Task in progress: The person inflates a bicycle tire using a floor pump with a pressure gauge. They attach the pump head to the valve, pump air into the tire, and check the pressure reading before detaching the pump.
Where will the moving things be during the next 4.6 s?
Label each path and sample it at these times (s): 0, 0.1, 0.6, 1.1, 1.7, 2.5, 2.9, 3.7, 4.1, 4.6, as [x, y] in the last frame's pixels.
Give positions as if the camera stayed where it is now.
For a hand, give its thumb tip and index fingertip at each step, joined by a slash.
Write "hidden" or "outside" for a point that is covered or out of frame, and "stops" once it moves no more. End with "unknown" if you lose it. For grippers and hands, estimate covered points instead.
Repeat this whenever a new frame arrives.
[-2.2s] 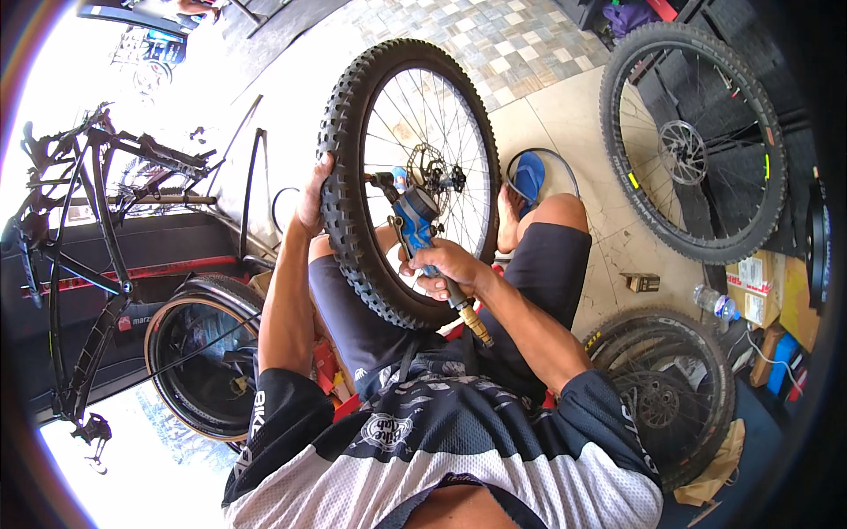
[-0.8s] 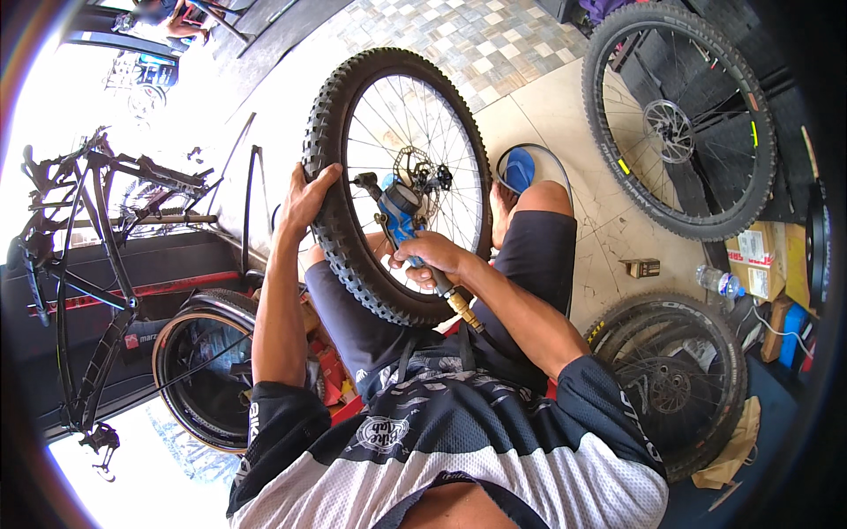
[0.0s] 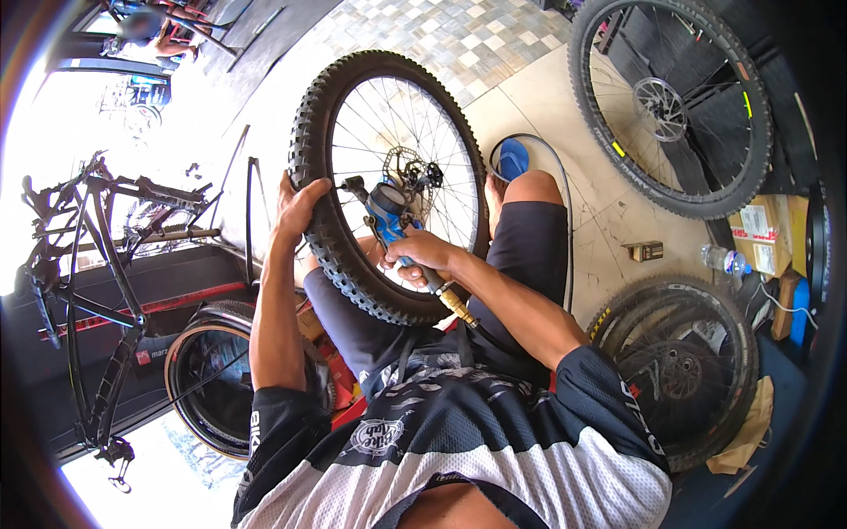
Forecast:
right hand: [387, 259]/[385, 258] [387, 259]/[386, 258] [387, 260]/[387, 260] [387, 260]/[385, 259] [388, 267]/[391, 238] [394, 259]/[392, 224] [396, 258]/[389, 219] [393, 257]/[392, 227] stops

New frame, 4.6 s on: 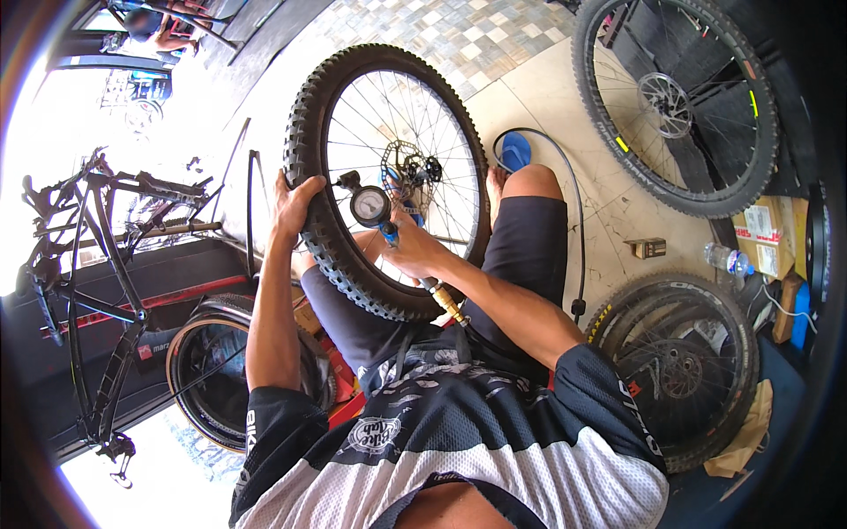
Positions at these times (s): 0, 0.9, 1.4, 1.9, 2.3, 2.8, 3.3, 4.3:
blue tire inflator with pressure gauge: [377, 218] [415, 205] [439, 202] [430, 204] [442, 198] [438, 233] [438, 258] [430, 266]
left hand: [320, 181]/[301, 171] [287, 179]/[311, 176] [332, 188]/[344, 170] [381, 197]/[385, 190] [288, 212]/[285, 203] [339, 213]/[330, 201] [363, 222]/[351, 211] [354, 223]/[352, 223]
right hand: [385, 254]/[388, 223] [411, 242]/[413, 238] [431, 238]/[433, 234] [423, 239]/[426, 237] [431, 236]/[431, 232] [438, 280]/[427, 260] [439, 301]/[436, 278] [438, 299]/[442, 266]

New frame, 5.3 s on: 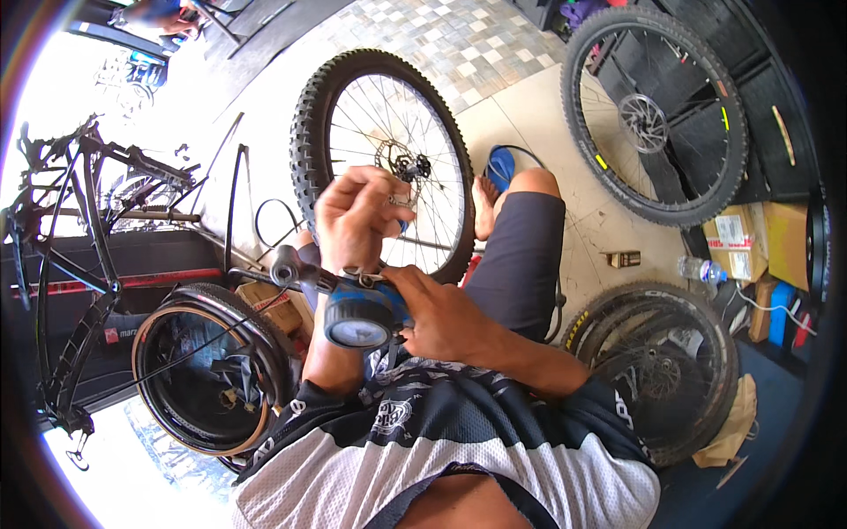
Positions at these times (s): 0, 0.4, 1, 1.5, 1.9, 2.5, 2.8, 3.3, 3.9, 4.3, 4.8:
bicycle wheel with knobby black tire: [384, 172] [384, 172] [387, 162] [497, 163] [539, 178] [476, 141] [443, 139] [405, 171] [374, 177] stops
blue tire inflator with pressure gauge: [363, 315] [382, 307] [463, 136] [592, 30] [671, 8] [579, 54] [454, 73] [371, 112] [453, 255] [472, 273] [449, 297]
small black inflator head insert: hidden hidden hidden hidden [385, 188] [370, 127] [347, 109] [313, 176] [388, 195] [445, 212] [503, 201]
left hand: [377, 182]/[378, 180] [353, 212]/[373, 214] [372, 184]/[348, 162] [414, 135]/[418, 147] [385, 193]/[377, 192] [371, 131]/[369, 129] [351, 116]/[341, 110] [319, 181]/[306, 172] [415, 189]/[416, 188] [433, 205]/[449, 212] [390, 205]/[416, 174]
right hand: [403, 330]/[391, 274] [406, 323]/[400, 274] [443, 172]/[448, 146] [573, 51]/[600, 38] [654, 44]/[660, 32] [563, 82]/[581, 50] [466, 94]/[476, 44] [392, 139]/[398, 94] [452, 291]/[454, 254] [447, 230]/[444, 197] [502, 207]/[494, 197]

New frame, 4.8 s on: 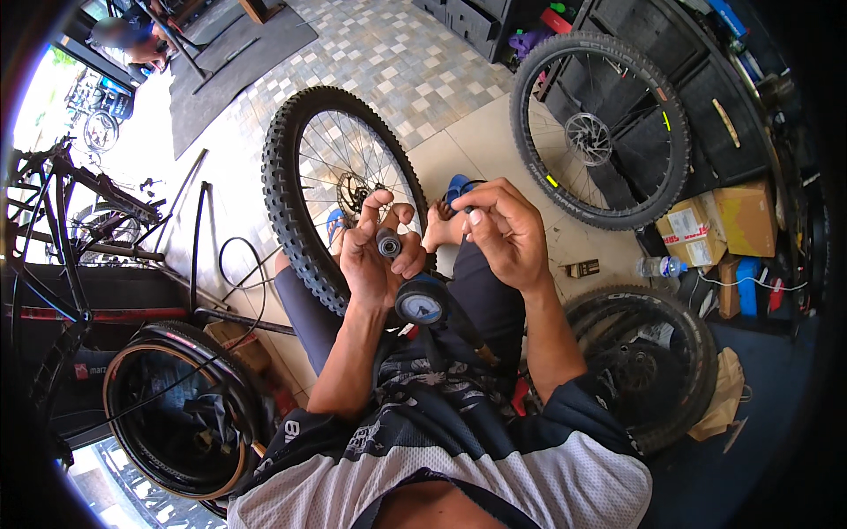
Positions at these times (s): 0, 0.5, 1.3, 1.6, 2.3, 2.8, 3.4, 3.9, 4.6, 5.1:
blue tire inflator with pressure gauge: [426, 304] [430, 302] [459, 275] [451, 279] [449, 288] [451, 287] [454, 292] [458, 292] stops
small black inflator head insert: [468, 210] [427, 239] [464, 220] [437, 234] [432, 234] [432, 234] hidden hidden hidden hidden
left hand: [367, 222]/[389, 194] [375, 227]/[389, 202] [451, 240]/[426, 215] [414, 236]/[419, 225] [397, 218]/[424, 227] [398, 218]/[425, 229] [400, 223]/[426, 230] [408, 224]/[428, 233] [415, 219]/[433, 237] [411, 213]/[432, 238]
right hand: [468, 216]/[460, 208] [433, 242]/[422, 232] [466, 221]/[459, 208] [448, 233]/[441, 221] [438, 243]/[435, 227] [438, 243]/[441, 228] [440, 242]/[442, 233] [445, 244]/[451, 236] [447, 246]/[458, 238] [447, 252]/[449, 243]

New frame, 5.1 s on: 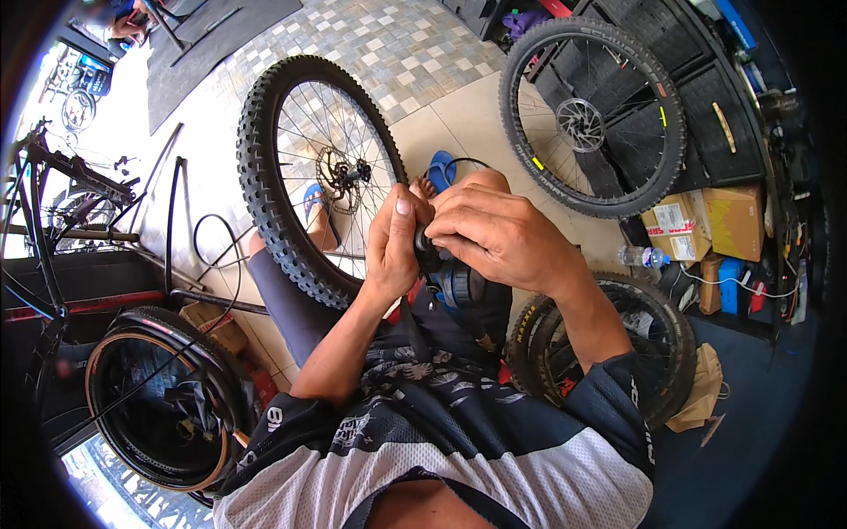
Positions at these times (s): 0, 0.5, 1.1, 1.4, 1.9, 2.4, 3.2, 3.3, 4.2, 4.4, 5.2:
blue tire inflator with pressure gauge: [454, 283] [454, 287] [455, 291] [453, 291] [450, 286] [453, 290] [448, 293] [448, 290] [425, 251] [422, 250] [459, 230]
left hand: [399, 198]/[421, 224] [404, 198]/[426, 222] [409, 200]/[427, 227] [414, 199]/[430, 226] [406, 191]/[424, 219] [398, 188]/[417, 224] [402, 192]/[427, 201] [401, 191]/[422, 205] [388, 189]/[396, 179] [387, 189]/[393, 178] [275, 172]/[227, 170]
right hand: [439, 243]/[441, 233] [443, 238]/[452, 229] [452, 242]/[457, 235] [448, 240]/[459, 229] [441, 251]/[442, 238] [433, 251]/[432, 240] [417, 244]/[424, 219] [419, 239]/[424, 214] [418, 281]/[422, 258] [418, 277]/[424, 255] [438, 259]/[437, 261]

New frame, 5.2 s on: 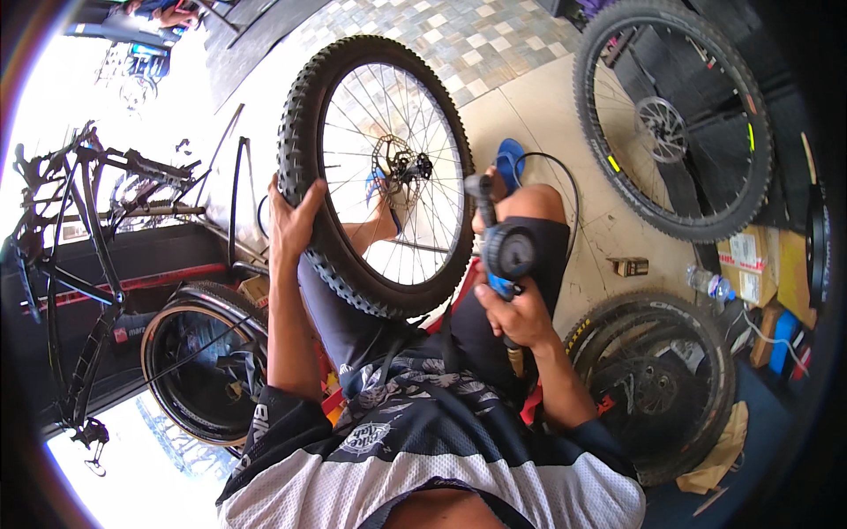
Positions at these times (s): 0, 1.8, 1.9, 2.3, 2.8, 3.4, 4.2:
bicycle wheel with knobby black tire: [377, 175] [401, 213] [401, 212] [400, 211] [399, 207] [366, 179] [422, 153]
blue tire inflator with pressure gauge: [506, 257] [605, 189] [604, 185] [596, 183] [589, 183] [580, 183] [519, 207]
left hand: [315, 182]/[269, 177] [275, 234]/[291, 240] [276, 234]/[291, 240] [276, 232]/[293, 238] [275, 230]/[291, 236] [291, 200]/[289, 207] [375, 205]/[338, 182]
right hand: [478, 288]/[479, 287] [588, 207]/[581, 208] [586, 205]/[580, 207] [581, 201]/[575, 204] [574, 193]/[569, 201] [560, 211]/[556, 203] [505, 250]/[506, 232]

